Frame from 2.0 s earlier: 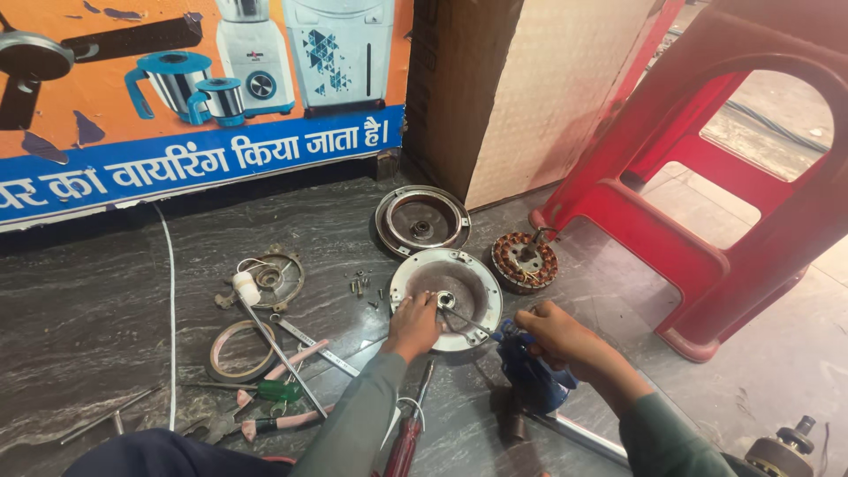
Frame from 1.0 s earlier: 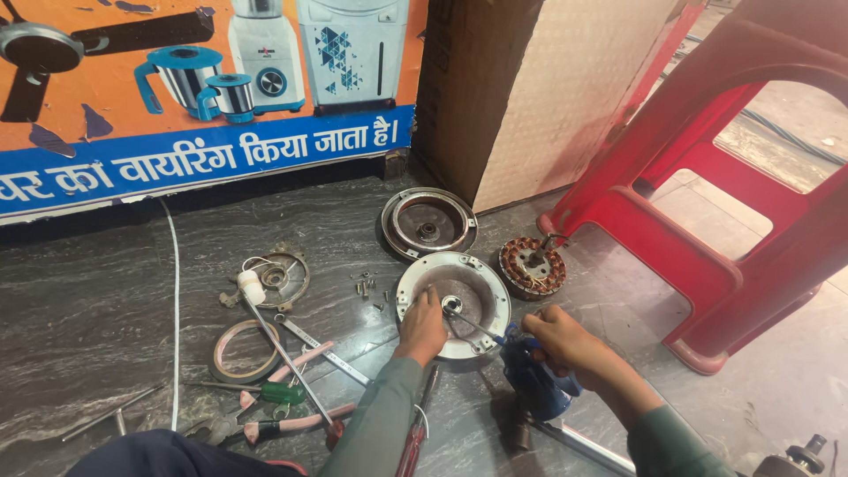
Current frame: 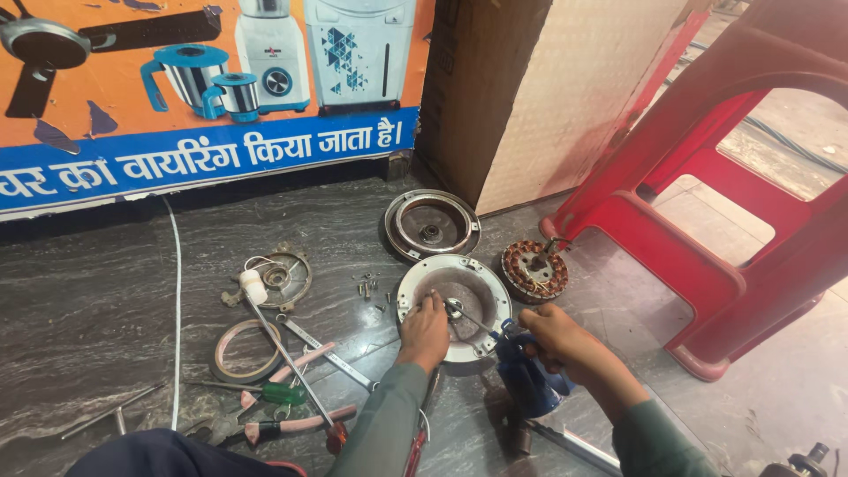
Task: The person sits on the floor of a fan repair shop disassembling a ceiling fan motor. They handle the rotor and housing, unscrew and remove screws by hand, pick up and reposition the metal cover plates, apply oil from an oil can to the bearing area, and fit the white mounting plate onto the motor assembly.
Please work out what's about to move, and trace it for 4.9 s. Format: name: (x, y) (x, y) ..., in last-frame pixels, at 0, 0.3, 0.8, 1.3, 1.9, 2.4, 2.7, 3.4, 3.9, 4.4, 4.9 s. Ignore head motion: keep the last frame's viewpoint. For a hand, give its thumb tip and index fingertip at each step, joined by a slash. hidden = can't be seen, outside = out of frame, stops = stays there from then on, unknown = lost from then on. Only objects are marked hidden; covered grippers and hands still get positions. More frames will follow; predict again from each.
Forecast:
white fan motor cover plate: (454, 307) (453, 308) (452, 309) (452, 308) (452, 308) (453, 308) (454, 308) (453, 308) (455, 311) (447, 326) (449, 330)
blue oil can with long spout: (533, 375) (534, 375) (533, 375) (549, 387) (549, 396) (551, 397) (557, 393) (588, 381) (584, 360) stops
left hand: (442, 330)/(432, 287) (440, 330)/(433, 287) (442, 334)/(431, 288) (441, 331)/(431, 287) (443, 335)/(431, 289) (441, 330)/(432, 287) (448, 334)/(433, 289) (446, 332)/(433, 287) (441, 335)/(437, 293) (426, 337)/(432, 300) (433, 343)/(433, 304)
right hand: (522, 316)/(525, 325) (530, 314)/(530, 326) (522, 316)/(522, 326) (538, 325)/(544, 338) (543, 337)/(544, 347) (547, 337)/(545, 348) (572, 335)/(566, 348) (645, 357)/(635, 369) (613, 347)/(635, 341) (471, 362)/(464, 329) (445, 356)/(456, 325)

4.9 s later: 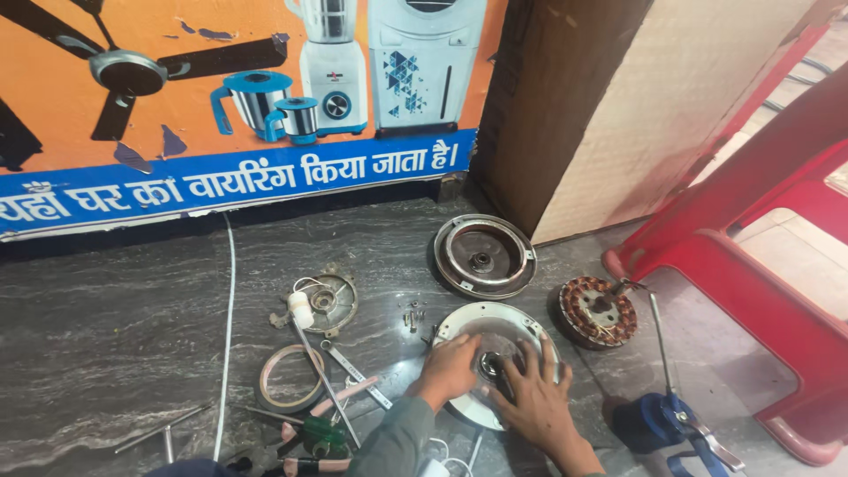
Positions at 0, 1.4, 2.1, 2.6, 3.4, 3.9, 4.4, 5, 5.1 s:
white fan motor cover plate: (494, 363) (506, 372) (523, 371) (561, 338) (593, 332) (607, 349) (531, 324) (622, 325) (619, 311)
left hand: (477, 376)/(479, 333) (464, 356)/(451, 322) (497, 335)/(503, 300) (542, 323)/(542, 315) (546, 343)/(551, 335) (619, 426)/(623, 330) (626, 351)/(623, 344) (502, 343)/(520, 318) (470, 355)/(494, 329)
right hand: (490, 392)/(503, 358) (513, 389)/(510, 378) (530, 410)/(518, 371) (528, 361)/(527, 345) (537, 363)/(533, 328) (559, 368)/(553, 354) (527, 356)/(525, 345) (589, 342)/(593, 311) (576, 345)/(589, 285)

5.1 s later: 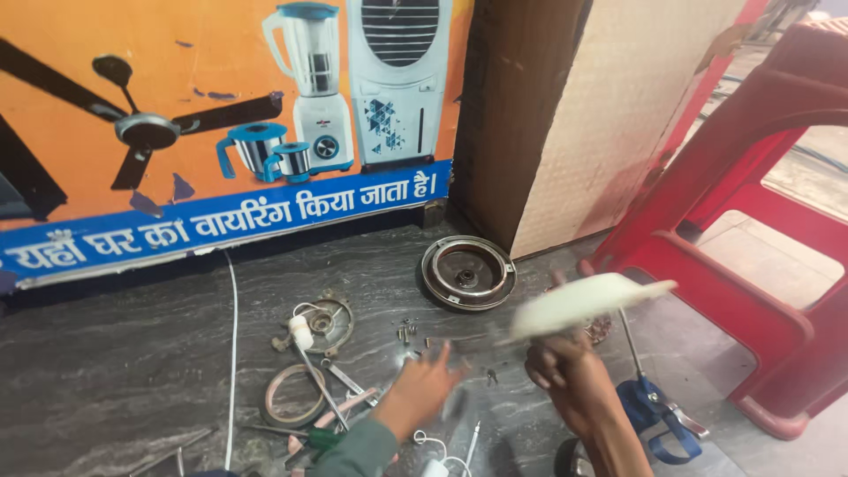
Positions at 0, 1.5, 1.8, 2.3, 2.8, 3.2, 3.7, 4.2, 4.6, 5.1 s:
white fan motor cover plate: (583, 307) (586, 237) (564, 238) (568, 242) (581, 250) (588, 232) (607, 238) (591, 280) (593, 277) (572, 278)
left hand: (457, 364)/(477, 337) (460, 196)/(459, 185) (516, 179)/(498, 160) (536, 221)/(543, 204) (564, 273)/(574, 255) (426, 337)/(451, 317) (487, 287)/(477, 241) (612, 291)/(602, 234) (600, 257)/(595, 247) (463, 360)/(478, 341)
right hand: (548, 341)/(556, 287) (544, 259)/(556, 234) (519, 258)/(532, 230) (510, 267)/(536, 234) (512, 277)/(517, 268) (539, 272)/(553, 247) (540, 270)/(603, 210) (515, 301)/(528, 288) (514, 303)/(535, 271) (525, 311)/(534, 279)

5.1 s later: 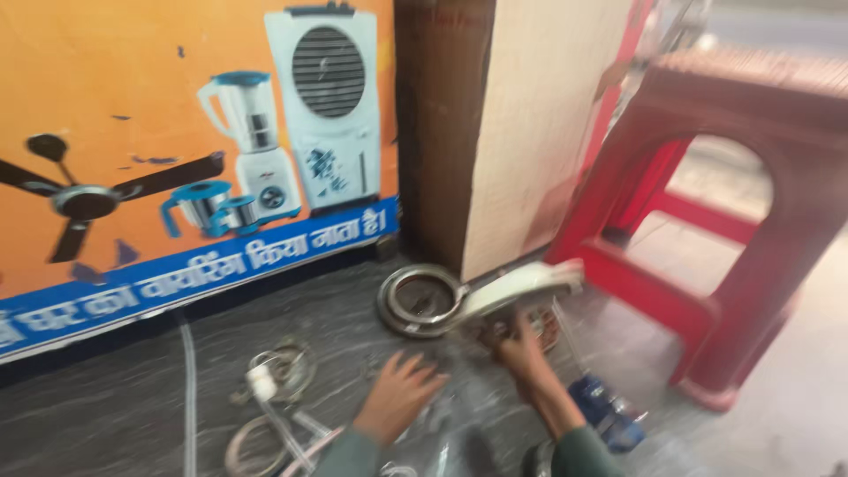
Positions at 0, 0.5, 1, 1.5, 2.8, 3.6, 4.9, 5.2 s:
white fan motor cover plate: (517, 295) (495, 301) (518, 298) (522, 291) (498, 277) (515, 291) (476, 401) (476, 401)
left hand: (429, 389)/(441, 368) (411, 300)/(412, 281) (512, 314)/(494, 278) (526, 271)/(502, 274) (388, 318)/(372, 304) (500, 277)/(474, 234) (443, 390)/(435, 392) (439, 387)/(436, 383)
right hand: (479, 333)/(484, 301) (464, 335)/(476, 309) (475, 339)/(489, 316) (487, 335)/(487, 299) (454, 304)/(472, 274) (464, 331)/(478, 321) (476, 436)/(489, 411) (475, 434)/(483, 403)

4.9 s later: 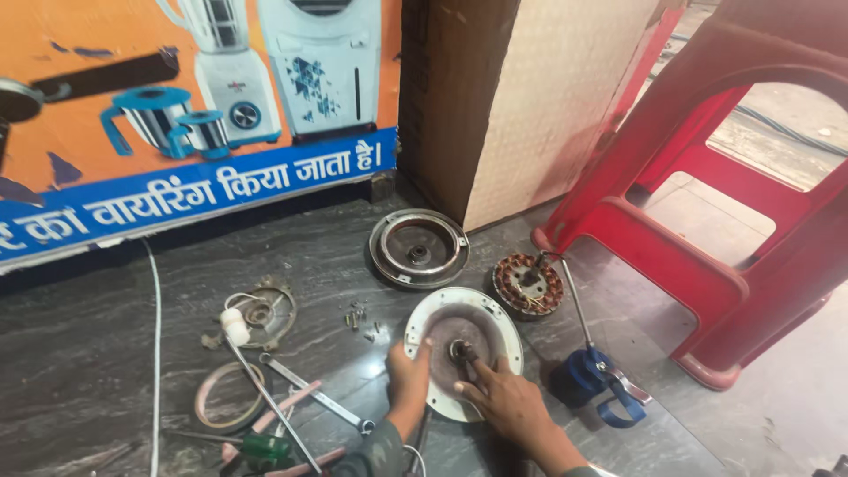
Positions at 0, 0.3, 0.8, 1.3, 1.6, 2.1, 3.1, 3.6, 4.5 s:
white fan motor cover plate: (462, 352) (463, 353) (465, 357) (463, 359) (460, 361) (457, 361) (464, 366) (484, 340) (510, 286)
left hand: (429, 338)/(421, 339) (426, 336)/(423, 330) (426, 339)/(421, 343) (422, 344)/(421, 345) (419, 344)/(418, 349) (418, 345)/(419, 353) (427, 349)/(424, 353) (478, 328)/(470, 306) (405, 277)/(414, 236)
right hand: (459, 389)/(474, 363) (458, 386)/(470, 355) (459, 392)/(473, 368) (447, 405)/(466, 378) (451, 386)/(468, 370) (451, 402)/(467, 379) (449, 401)/(465, 365) (454, 382)/(464, 344) (462, 330)/(473, 287)

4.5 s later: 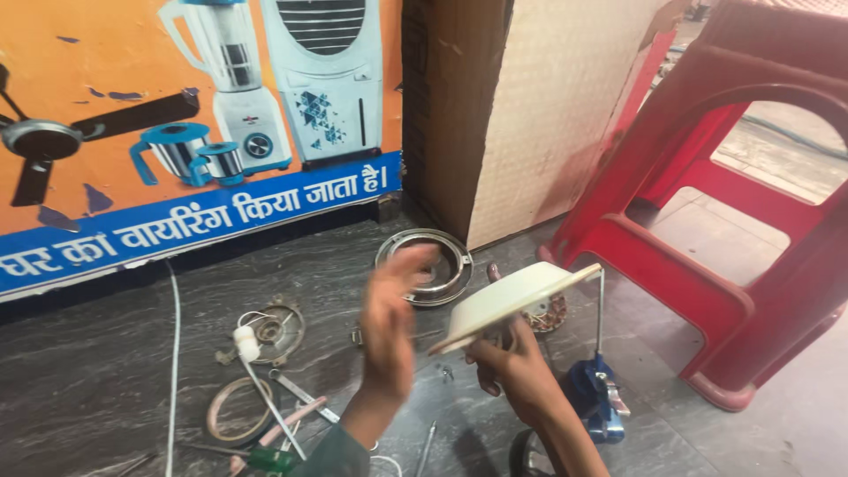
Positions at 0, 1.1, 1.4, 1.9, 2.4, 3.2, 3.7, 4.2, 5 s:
white fan motor cover plate: (514, 305) (560, 290) (526, 306) (549, 301) (563, 297) (555, 295) (522, 305) (513, 293) (520, 296)
left hand: (404, 298)/(414, 257) (423, 326)/(420, 327) (492, 231)/(490, 209) (551, 290)/(588, 247) (403, 372)/(420, 333) (540, 316)/(540, 282) (448, 326)/(455, 302) (440, 370)/(423, 326) (470, 334)/(449, 291)
right hand: (466, 348)/(477, 306) (510, 328)/(521, 296) (483, 328)/(497, 325) (487, 339)/(494, 323) (520, 320)/(527, 298) (496, 332)/(502, 310) (478, 332)/(491, 314) (460, 325)/(473, 302) (480, 318)/(487, 299)

